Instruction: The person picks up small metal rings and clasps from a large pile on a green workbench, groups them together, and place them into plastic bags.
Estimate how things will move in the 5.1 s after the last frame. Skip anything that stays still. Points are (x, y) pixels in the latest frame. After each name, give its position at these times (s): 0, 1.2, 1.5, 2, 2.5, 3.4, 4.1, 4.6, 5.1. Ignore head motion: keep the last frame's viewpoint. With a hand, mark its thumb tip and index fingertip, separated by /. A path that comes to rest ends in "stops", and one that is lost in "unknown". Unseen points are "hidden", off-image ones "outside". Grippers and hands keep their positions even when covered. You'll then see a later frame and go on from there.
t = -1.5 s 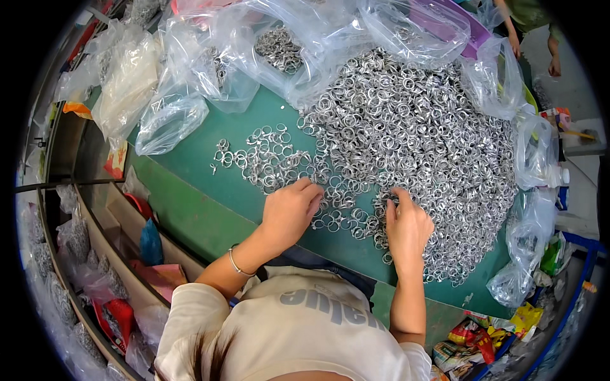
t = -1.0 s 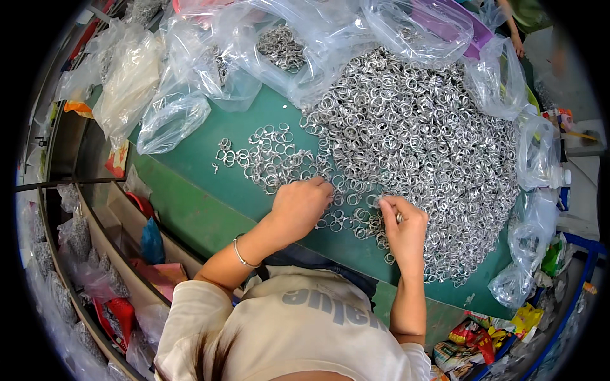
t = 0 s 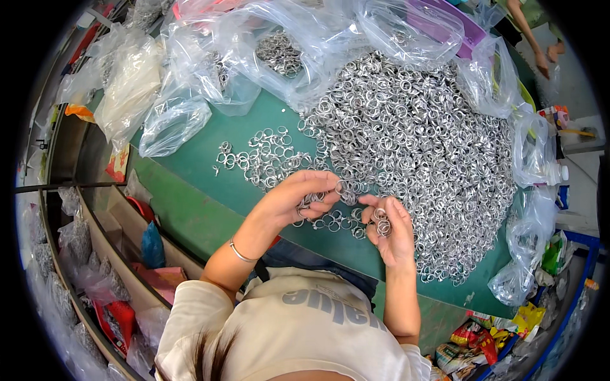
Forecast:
handful of silver rings: (311, 199) hidden hidden hidden hidden hidden (288, 237) (286, 233) (285, 229)
small bunch of silver rings: (381, 223) hidden hidden hidden (382, 224) hidden hidden hidden (357, 227)
left hand: (333, 184)/(338, 191) (309, 168)/(310, 161) (306, 160)/(307, 154) (308, 180)/(309, 173) (304, 198)/(305, 193) (298, 212)/(297, 205) (294, 216)/(306, 226) (296, 229)/(305, 234) (295, 229)/(297, 231)
right hand: (388, 196)/(378, 205) (357, 212)/(358, 203) (344, 214)/(344, 205) (339, 214)/(341, 210) (373, 215)/(377, 210) (355, 224)/(355, 215) (332, 227)/(328, 225) (311, 237)/(311, 233) (339, 214)/(341, 206)

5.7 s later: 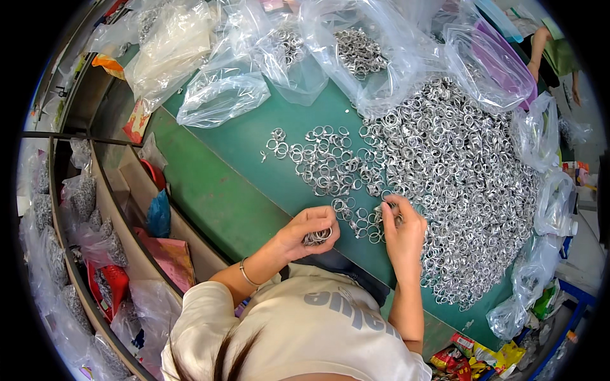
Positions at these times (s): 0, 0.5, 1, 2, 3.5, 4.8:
handful of silver rings: (316, 236) (317, 222) (318, 227) (338, 227) (364, 234) (367, 219)
small bunch of silver rings: (397, 219) (382, 219) (389, 235) (485, 277) hidden hidden
left hand: (327, 219)/(326, 230) (318, 196)/(332, 198) (327, 202)/(333, 205) (349, 210)/(355, 210) (380, 216)/(388, 219) (373, 195)/(380, 188)
right hand: (385, 206)/(388, 203) (400, 198)/(388, 188) (397, 216)/(388, 213) (496, 268)/(493, 266) (493, 65)/(495, 62) (400, 242)/(408, 227)

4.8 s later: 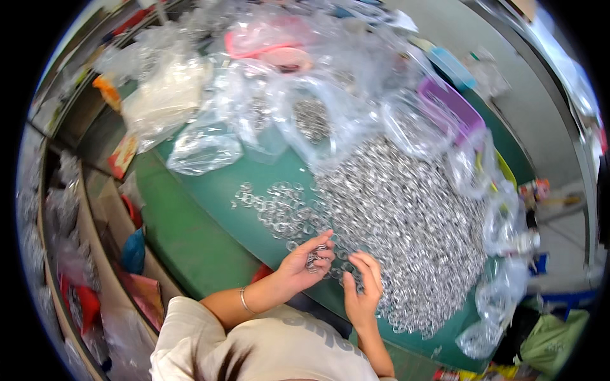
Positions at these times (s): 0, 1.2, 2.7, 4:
handful of silver rings: (317, 257) (265, 106) hidden hidden
left hand: (322, 237)/(328, 232) (258, 89)/(264, 88) (247, 203)/(247, 181) (268, 208)/(271, 207)
right hand: (347, 274)/(351, 260) (344, 274)/(341, 269) (284, 236)/(280, 213) (299, 210)/(300, 195)

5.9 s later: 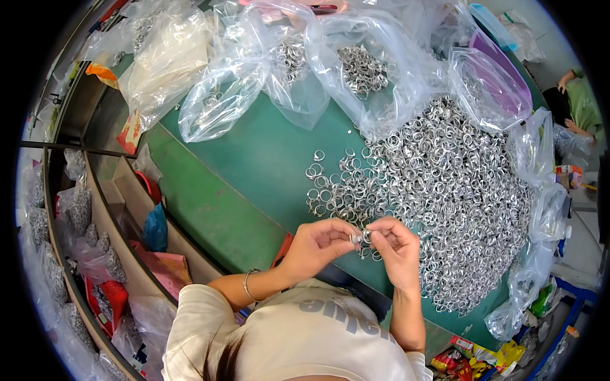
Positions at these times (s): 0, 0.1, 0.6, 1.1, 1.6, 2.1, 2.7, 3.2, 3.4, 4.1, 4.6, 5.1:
tangled silver rings: (361, 237) (364, 239) (372, 243) (375, 255) (379, 261) (376, 248) (377, 253) (384, 265) (386, 265) (385, 252) (382, 259) (383, 259)
left hand: (349, 245)/(354, 235) (353, 251)/(359, 239) (359, 258)/(361, 249) (362, 264)/(364, 258) (368, 274)/(367, 267) (369, 246)/(364, 249) (370, 253)/(365, 254) (372, 268)/(384, 244) (380, 271)/(388, 249) (376, 257)/(382, 244) (374, 265)/(378, 253) (372, 265)/(380, 238)
right hand: (373, 231)/(368, 225) (375, 229)/(370, 225) (379, 240)/(379, 236) (383, 250)/(384, 249) (384, 251)/(384, 249) (389, 247)/(385, 249) (390, 250)/(384, 269) (395, 252)/(378, 259) (380, 251)/(369, 259) (382, 264)/(385, 256) (381, 269)/(384, 263) (388, 261)/(389, 256)

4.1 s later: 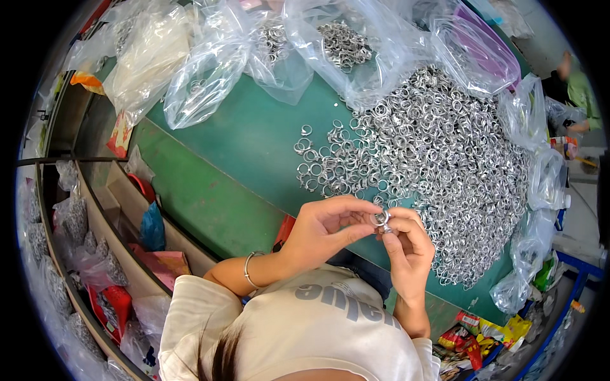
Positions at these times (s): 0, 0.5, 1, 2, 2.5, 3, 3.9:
tangled silver rings: (381, 221) (379, 228) (380, 228) (381, 226) (390, 228) (392, 229) (390, 219)
left hand: (372, 226)/(378, 212) (371, 235)/(374, 221) (369, 236)/(375, 206) (374, 221)/(386, 198) (379, 225)/(388, 217) stops
right hand: (379, 234)/(382, 226) (379, 239)/(381, 233) (385, 231)/(386, 225) (377, 229)/(379, 215) (396, 231)/(389, 221) (392, 229)/(394, 224) (389, 225)/(387, 211)

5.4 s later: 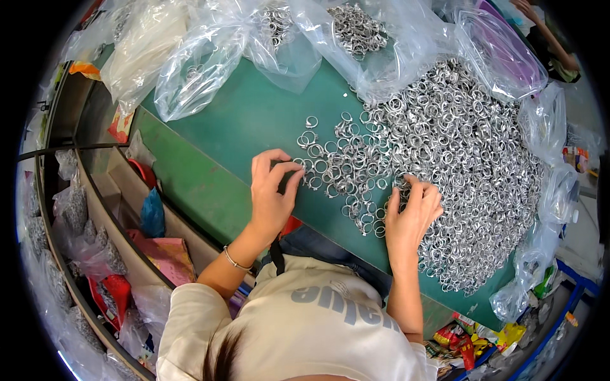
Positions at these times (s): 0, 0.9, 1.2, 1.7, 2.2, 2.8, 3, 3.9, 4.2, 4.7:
interlocked silver rings: hidden hidden hidden hidden (343, 166) (357, 186) (368, 187) (380, 185) (388, 185) (393, 189)
left hand: (300, 173)/(298, 166) (325, 161)/(338, 151) (325, 168)/(339, 158) (328, 150)/(335, 141) (336, 166)/(344, 156) (351, 191)/(363, 175) (353, 194)/(360, 182) (367, 190)/(372, 178) (378, 191)/(381, 181) (380, 195)/(384, 184)
right hand: (396, 189)/(404, 179) (366, 174)/(374, 172) (391, 187)/(396, 183) (377, 179)/(392, 171) (432, 171)/(420, 169) (369, 180)/(363, 184) (377, 184)/(373, 185) (386, 184)/(384, 189) (400, 180)/(394, 186) (402, 189)/(403, 191)

